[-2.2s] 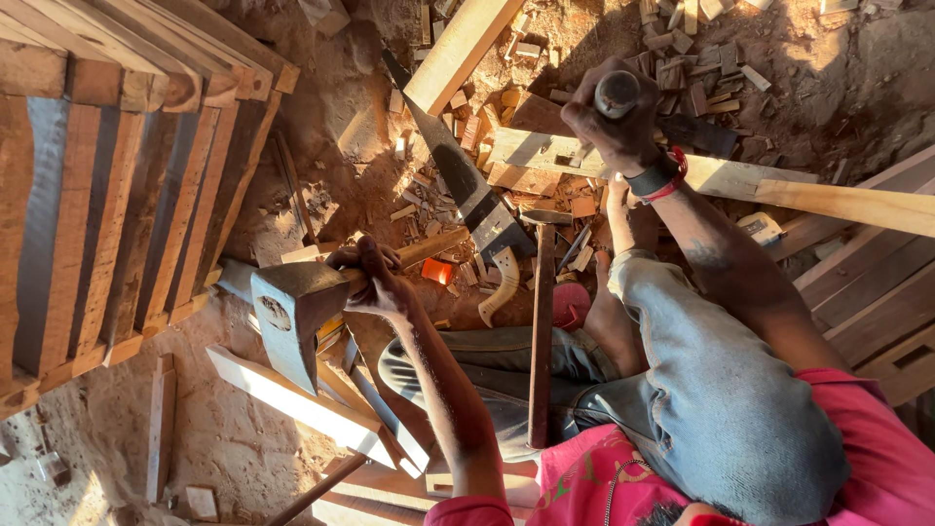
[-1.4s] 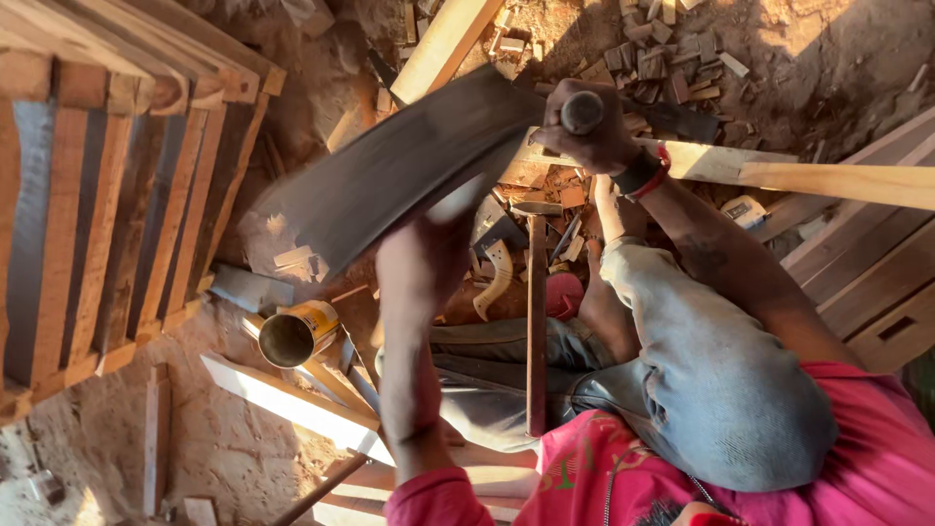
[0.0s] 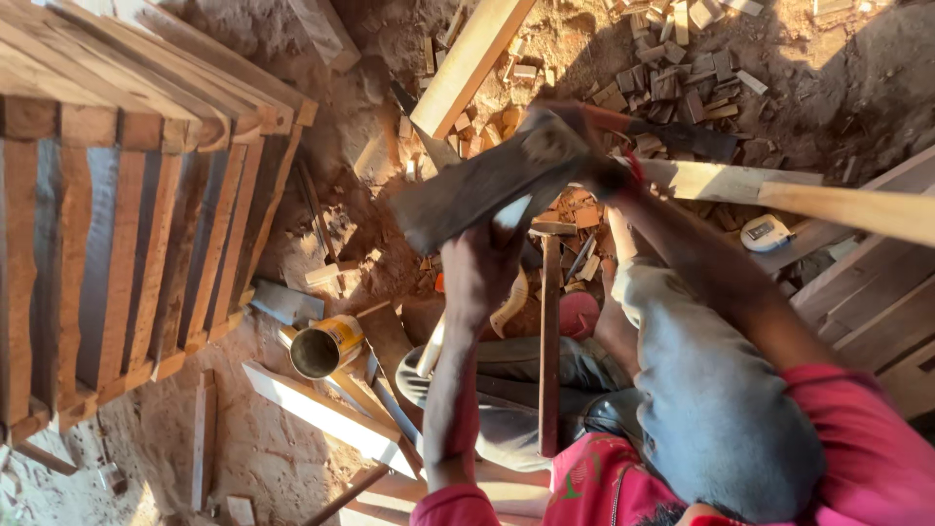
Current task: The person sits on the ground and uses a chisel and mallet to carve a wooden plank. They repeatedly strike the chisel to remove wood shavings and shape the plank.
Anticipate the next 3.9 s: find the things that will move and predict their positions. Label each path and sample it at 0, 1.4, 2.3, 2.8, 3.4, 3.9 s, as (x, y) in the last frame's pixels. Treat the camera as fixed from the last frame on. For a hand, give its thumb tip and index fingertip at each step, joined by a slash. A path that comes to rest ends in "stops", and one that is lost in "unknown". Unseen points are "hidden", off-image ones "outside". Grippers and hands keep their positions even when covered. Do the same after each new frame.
steel adze with wooden handle: (494, 193) (504, 179) (446, 248) (446, 255) (484, 218) (512, 197)
wood chisel: hidden hidden (607, 242) (621, 182) hidden hidden
left hand: (522, 231)/(506, 221) (521, 212)/(510, 197) (486, 263)/(468, 264) (490, 269)/(473, 273) (512, 247)/(497, 244) (510, 231)/(505, 221)
right hand: (543, 153)/(554, 146) (533, 180)/(532, 133) (568, 241)/(591, 232) (576, 188)/(593, 189) (558, 183)/(555, 171) (544, 195)/(542, 147)

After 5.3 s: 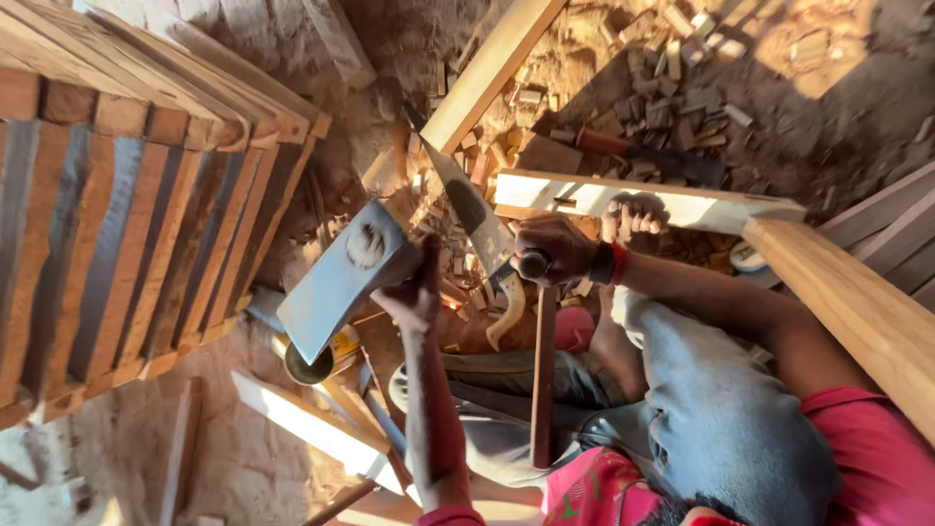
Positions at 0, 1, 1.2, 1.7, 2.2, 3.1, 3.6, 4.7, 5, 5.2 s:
steel adze with wooden handle: (351, 278) (339, 301) (336, 310) (332, 315) (332, 316) (319, 321) (312, 326) (362, 342) (382, 340) (387, 339)
wood chisel: (536, 263) (555, 201) (582, 179) (580, 218) (594, 216) (635, 165) (632, 172) (471, 192) (535, 106) (577, 131)
left hand: (434, 243)/(394, 229) (389, 252)/(370, 258) (388, 257)/(371, 265) (381, 259)/(370, 274) (380, 260)/(370, 273) (367, 264)/(362, 280) (362, 269)/(359, 287) (413, 269)/(407, 287) (432, 264)/(428, 283) (436, 263)/(428, 281)
right hand: (519, 269)/(532, 258) (555, 231)/(551, 225) (554, 200)/(563, 195) (560, 245)/(564, 240) (566, 238)/(576, 229) (609, 175)/(615, 159) (604, 181)/(606, 167) (459, 203)/(467, 187) (501, 146)/(518, 132) (545, 144)/(552, 143)

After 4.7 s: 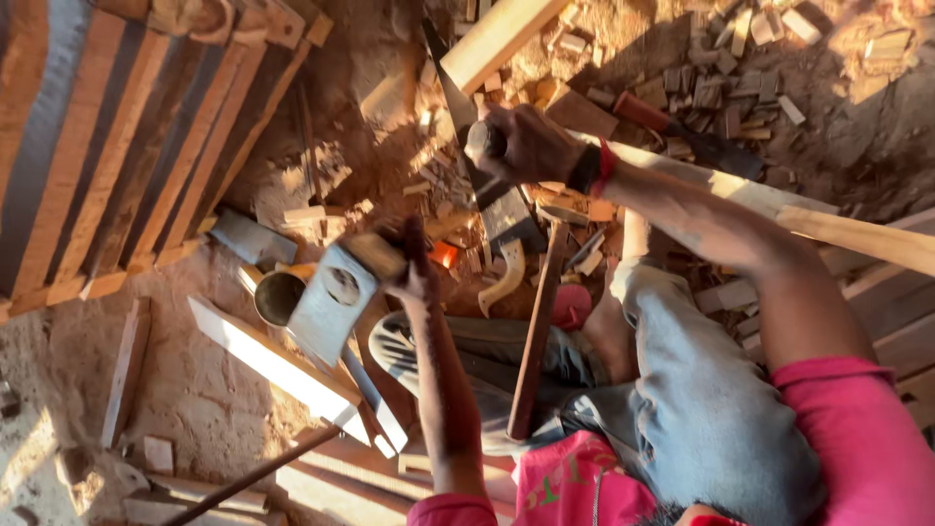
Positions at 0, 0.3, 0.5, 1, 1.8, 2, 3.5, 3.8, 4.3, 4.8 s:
steel adze with wooden handle: (348, 292) (371, 293) (376, 293) (372, 295) (338, 329) (327, 328) (365, 332) (374, 332) (258, 190) (412, 211)
wood chisel: (489, 143) (600, 59) (631, 97) (504, 151) (600, 86) (626, 115) (576, 101) (508, 163) (511, 145) (600, 178)
left hand: (413, 221)/(404, 239) (436, 219)/(429, 239) (440, 218)/(429, 237) (435, 223)/(426, 242) (388, 257)/(378, 276) (380, 258)/(369, 275) (415, 253)/(403, 274) (431, 236)/(422, 241) (403, 235)/(373, 213) (458, 264)/(442, 257)
right hand: (474, 153)/(485, 137) (550, 100)/(571, 87) (592, 105)/(597, 105) (519, 168)/(537, 169) (558, 97)/(573, 102) (590, 121)/(592, 130) (542, 127)/(558, 119) (505, 177)/(519, 169) (510, 153)/(508, 161) (549, 174)/(553, 162)

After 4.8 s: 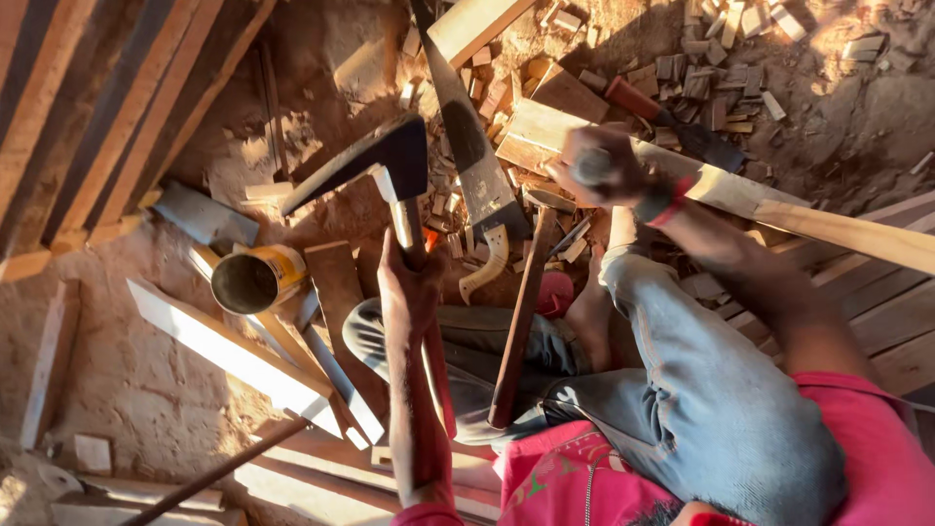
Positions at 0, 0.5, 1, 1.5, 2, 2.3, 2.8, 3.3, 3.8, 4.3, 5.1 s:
steel adze with wooden handle: (394, 190) (428, 188) (430, 186) (373, 238) (345, 316) (409, 308) (514, 210) (388, 255) (481, 177) (432, 241) (425, 280)
wood chisel: (590, 164) (592, 146) (616, 27) (650, 101) (638, 117) (594, 167) (592, 161) (590, 155) (609, 137) (633, 115) (569, 184)
left hand: (443, 248)/(426, 241) (477, 256)/(451, 249) (485, 269)/(462, 262) (485, 276)/(457, 260) (465, 291)/(455, 284) (487, 301)/(478, 275) (527, 247)/(517, 222) (513, 235)/(507, 212) (496, 223)/(482, 214) (491, 257)/(474, 237) (484, 249)/(484, 230)
right hand: (538, 157)/(543, 145) (545, 138)/(550, 151) (569, 61)/(595, 46) (607, 120)/(617, 99) (596, 121)/(609, 123) (568, 165)/(583, 169) (581, 162)/(591, 155) (558, 165)/(563, 144) (525, 156)/(527, 131) (587, 122)/(604, 116) (541, 180)/(558, 179)

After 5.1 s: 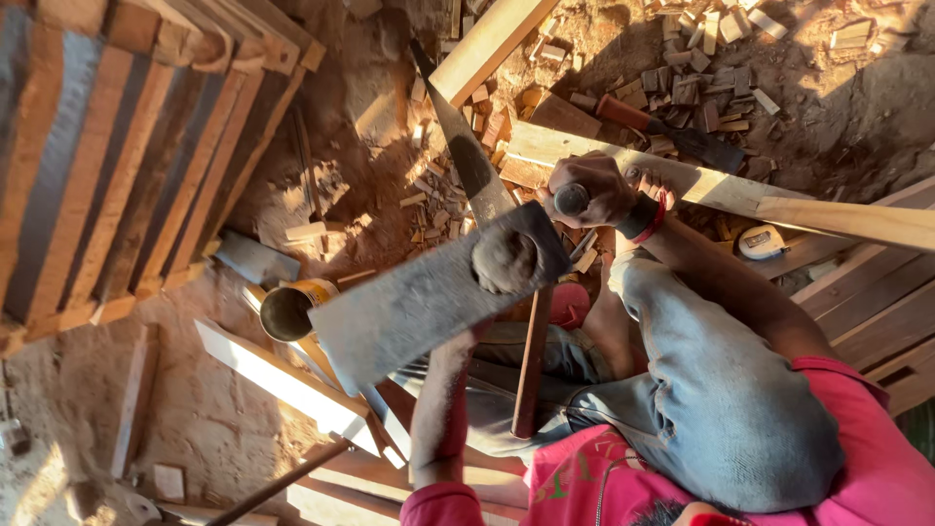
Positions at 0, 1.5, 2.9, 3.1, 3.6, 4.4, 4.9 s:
steel adze with wooden handle: (441, 297) (371, 300) (362, 326) (360, 332) (373, 334) (534, 225) (497, 227)
wood chisel: (571, 197) (619, 159) (579, 72) (607, 76) (667, 137) (693, 144) (708, 148)
left hand: (493, 264)/(491, 246) (451, 247)/(425, 237) (425, 261)/(402, 267) (422, 264)/(400, 269) (434, 266)/(415, 272) (535, 222)/(541, 205) (498, 235)/(502, 223)
right hand: (544, 196)/(561, 194) (573, 182)/(582, 175) (534, 86)/(548, 78) (579, 102)/(583, 83) (627, 135)/(631, 131) (564, 195)/(572, 187) (631, 142)/(635, 129)

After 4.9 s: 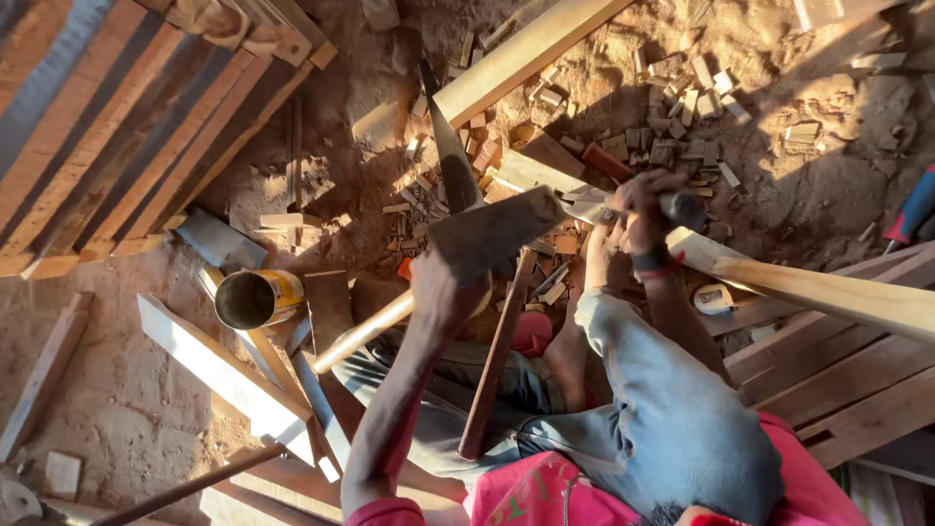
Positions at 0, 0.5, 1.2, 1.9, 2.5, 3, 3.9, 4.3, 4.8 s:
steel adze with wooden handle: (475, 248) (448, 288) (418, 273) (321, 313) (300, 304) (322, 319) (305, 331) (320, 340) (445, 170)
wood chisel: (675, 209) (586, 227) (459, 156) (508, 72) (582, 142) (475, 155) (545, 148) (500, 170) (497, 163)
left hand: (475, 256)/(480, 246) (475, 285)/(472, 269) (452, 286)/(449, 268) (379, 249)/(364, 235) (369, 251)/(352, 237) (379, 259)/(360, 245) (381, 262)/(358, 248) (382, 261)/(357, 247) (424, 220)/(413, 211)
right hand: (608, 192)/(614, 181) (568, 218)/(572, 207) (450, 162)/(458, 146) (483, 109)/(492, 81) (552, 155)/(556, 152) (470, 175)/(485, 172) (515, 173)/(530, 172) (486, 189)/(491, 181) (478, 177)/(489, 173)

